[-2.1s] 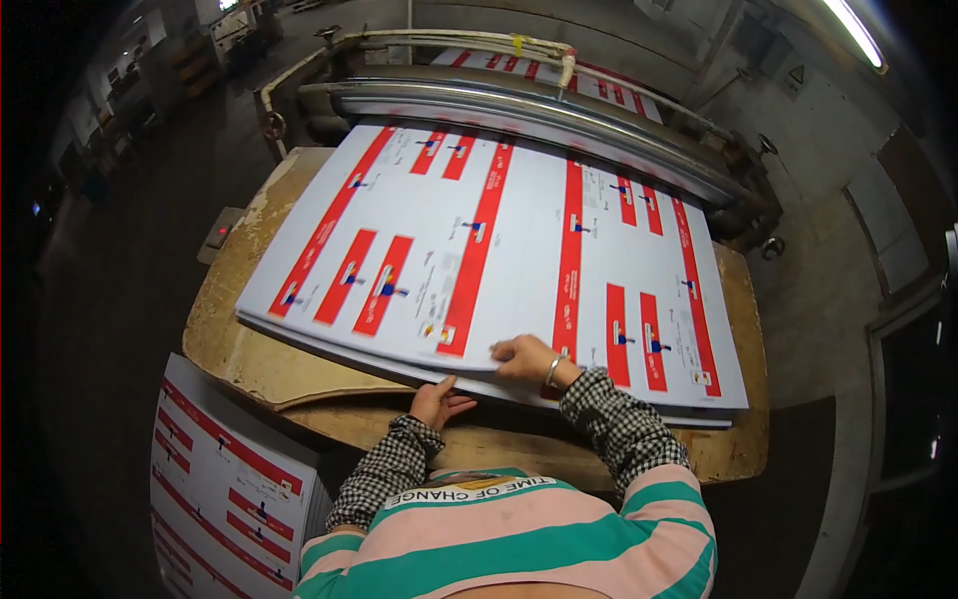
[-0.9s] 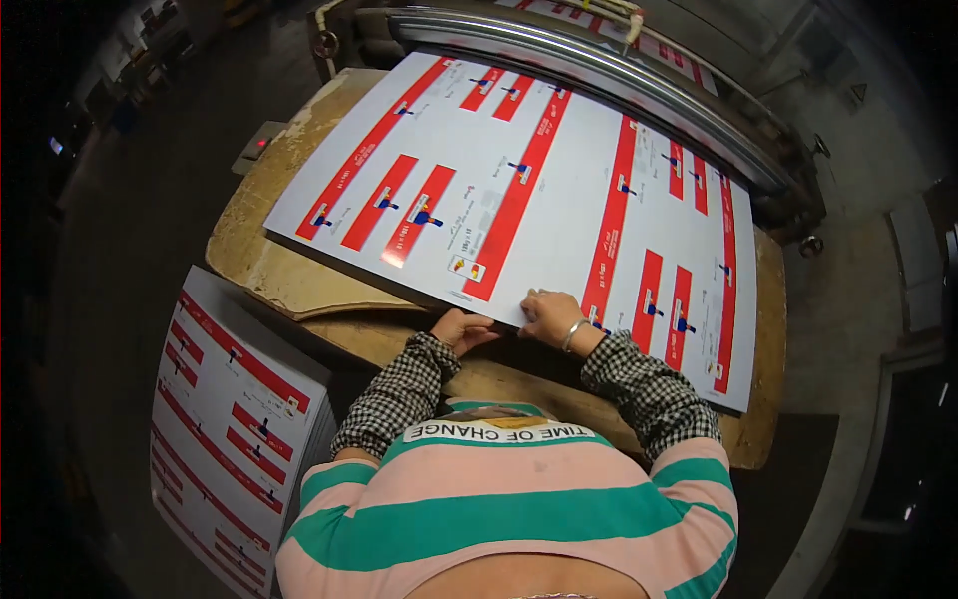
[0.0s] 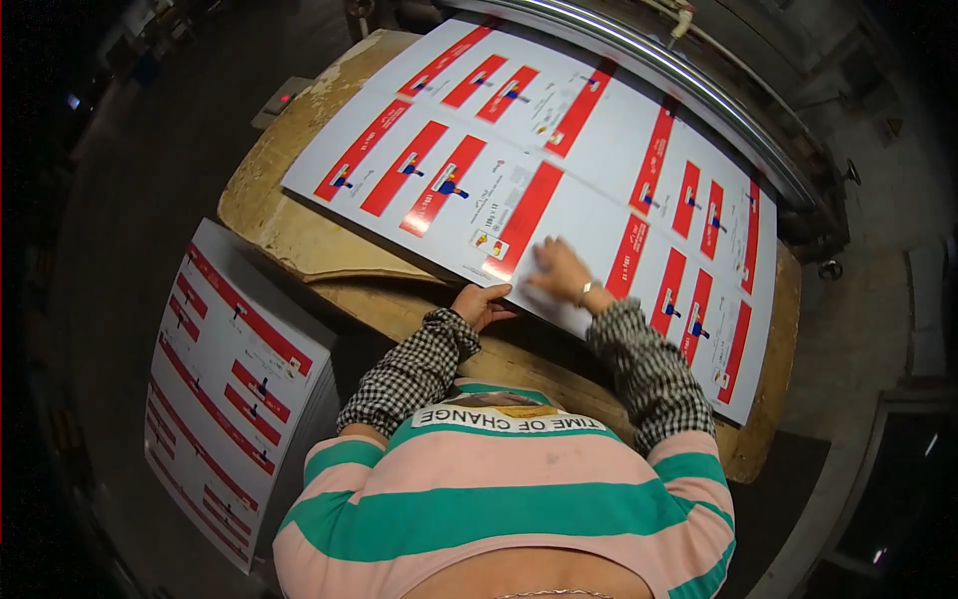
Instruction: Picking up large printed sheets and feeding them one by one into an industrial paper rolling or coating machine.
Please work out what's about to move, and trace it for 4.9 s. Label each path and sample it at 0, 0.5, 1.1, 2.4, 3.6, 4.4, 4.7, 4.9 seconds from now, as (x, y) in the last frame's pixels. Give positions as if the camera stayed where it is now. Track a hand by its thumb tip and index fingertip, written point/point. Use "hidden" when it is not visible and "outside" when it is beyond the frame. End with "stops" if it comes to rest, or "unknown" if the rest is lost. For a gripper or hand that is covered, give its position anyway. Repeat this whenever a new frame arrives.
red and white printed sheet: (576, 217) (592, 166) (614, 121) hidden hidden hidden hidden hidden
red and white printed sheet: hidden hidden hidden (597, 172) (630, 96) hidden hidden hidden
red and white printed sheet: hidden hidden hidden hidden (589, 172) (610, 131) hidden hidden
red and white printed sheet: hidden hidden hidden hidden hidden (571, 221) (595, 171) (595, 175)
right hand: (528, 278)/(537, 253) (541, 288)/(535, 272) (515, 308)/(518, 259) (540, 300)/(540, 266) (553, 284)/(552, 281) (524, 306)/(528, 265) (553, 274)/(550, 267) (543, 299)/(539, 286)

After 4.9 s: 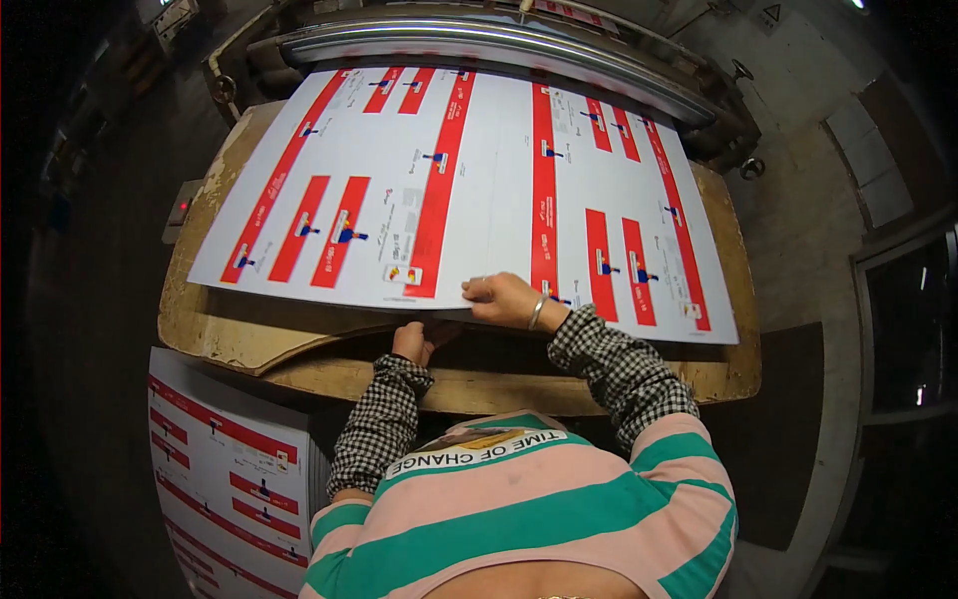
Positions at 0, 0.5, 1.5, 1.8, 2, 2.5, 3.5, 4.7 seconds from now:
red and white printed sheet: (486, 172) (475, 143) hidden hidden hidden hidden hidden hidden
red and white printed sheet: hidden hidden (477, 229) (473, 185) (475, 178) (470, 176) (488, 96) hidden
red and white printed sheet: hidden hidden hidden hidden hidden hidden (480, 177) (487, 74)
right hand: (479, 308)/(471, 298) (469, 316)/(456, 269) (462, 302)/(461, 265) (480, 319)/(465, 282) (478, 328)/(466, 285) (478, 293)/(475, 285) (473, 290)/(468, 284) (478, 282)/(471, 278)

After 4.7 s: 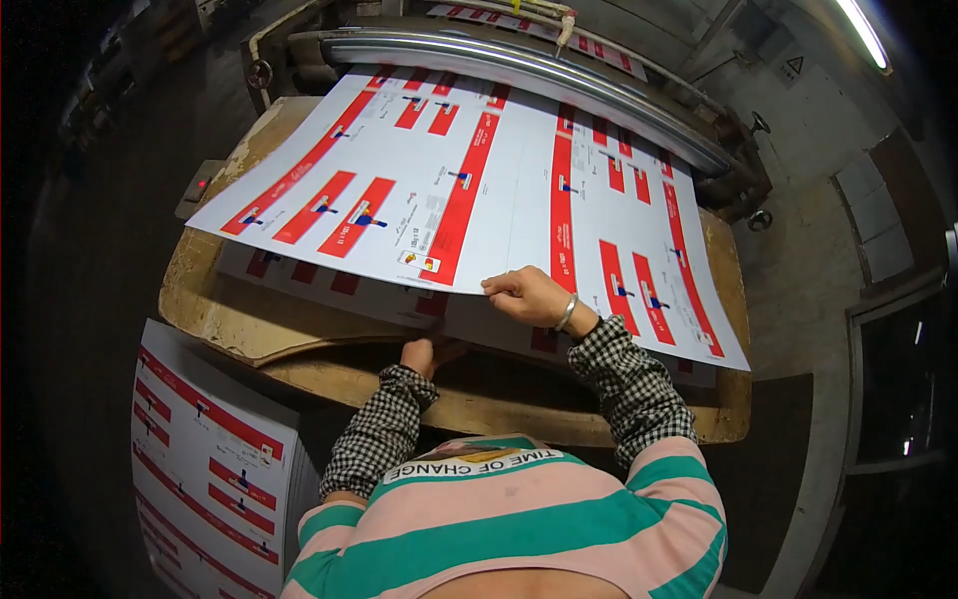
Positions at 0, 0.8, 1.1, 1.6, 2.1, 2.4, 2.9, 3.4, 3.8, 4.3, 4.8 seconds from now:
red and white printed sheet: (509, 187) (524, 136) hidden hidden hidden hidden hidden hidden hidden hidden hidden
red and white printed sheet: hidden (504, 226) (507, 187) (515, 164) (532, 109) hidden hidden hidden hidden hidden hidden
red and white printed sheet: hidden hidden hidden (472, 308) (510, 191) (511, 188) (525, 139) hidden hidden hidden hidden
red and white printed sheet: hidden hidden hidden hidden hidden hidden (504, 234) (512, 186) (522, 155) (522, 155) hidden
red and white printed sheet: hidden hidden hidden hidden hidden hidden hidden hidden (476, 287) (509, 184) (512, 167)
right hand: (496, 301)/(488, 297) (479, 344)/(470, 295) (496, 299)/(490, 297) (488, 285)/(493, 276) (499, 297)/(491, 291) (488, 328)/(483, 314) (475, 330)/(475, 288) (490, 320)/(483, 305) (479, 289)/(490, 262) (493, 294)/(487, 285) (482, 293)/(489, 283)

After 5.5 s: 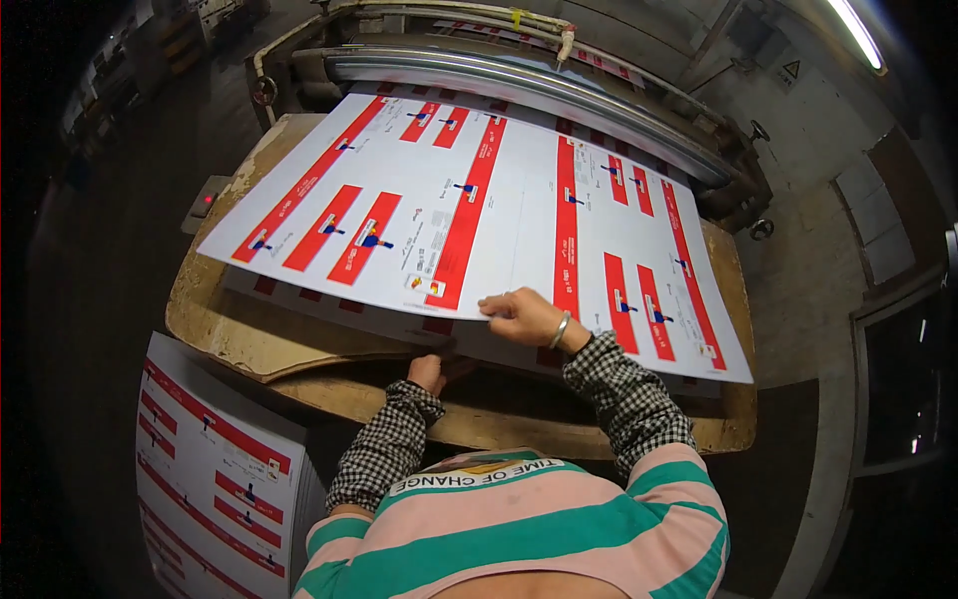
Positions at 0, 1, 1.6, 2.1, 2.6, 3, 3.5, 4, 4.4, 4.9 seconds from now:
red and white printed sheet: hidden (506, 203) (526, 165) (526, 165) hidden hidden hidden hidden hidden hidden
red and white printed sheet: hidden hidden (480, 293) (512, 201) (522, 171) (531, 140) hidden hidden hidden hidden
red and white printed sheet: hidden hidden hidden hidden (483, 315) (512, 217) (510, 208) (528, 146) hidden hidden
red and white printed sheet: hidden hidden hidden hidden hidden hidden hidden (507, 231) (513, 204) (526, 169)
right hand: (494, 322)/(486, 309) (495, 322)/(487, 314) (479, 312)/(483, 286) (499, 318)/(487, 309) (490, 287)/(497, 279) (491, 334)/(487, 321) (493, 341)/(486, 331) (485, 347)/(483, 320) (498, 335)/(490, 325) (478, 331)/(482, 293)

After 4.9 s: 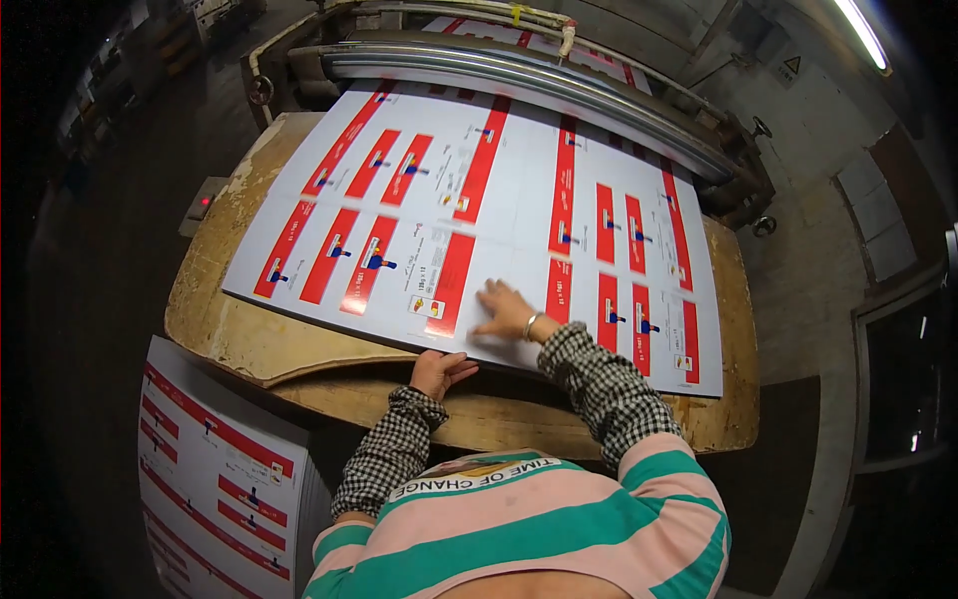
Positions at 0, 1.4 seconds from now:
right hand: (478, 333)/(481, 294) (493, 350)/(479, 317)

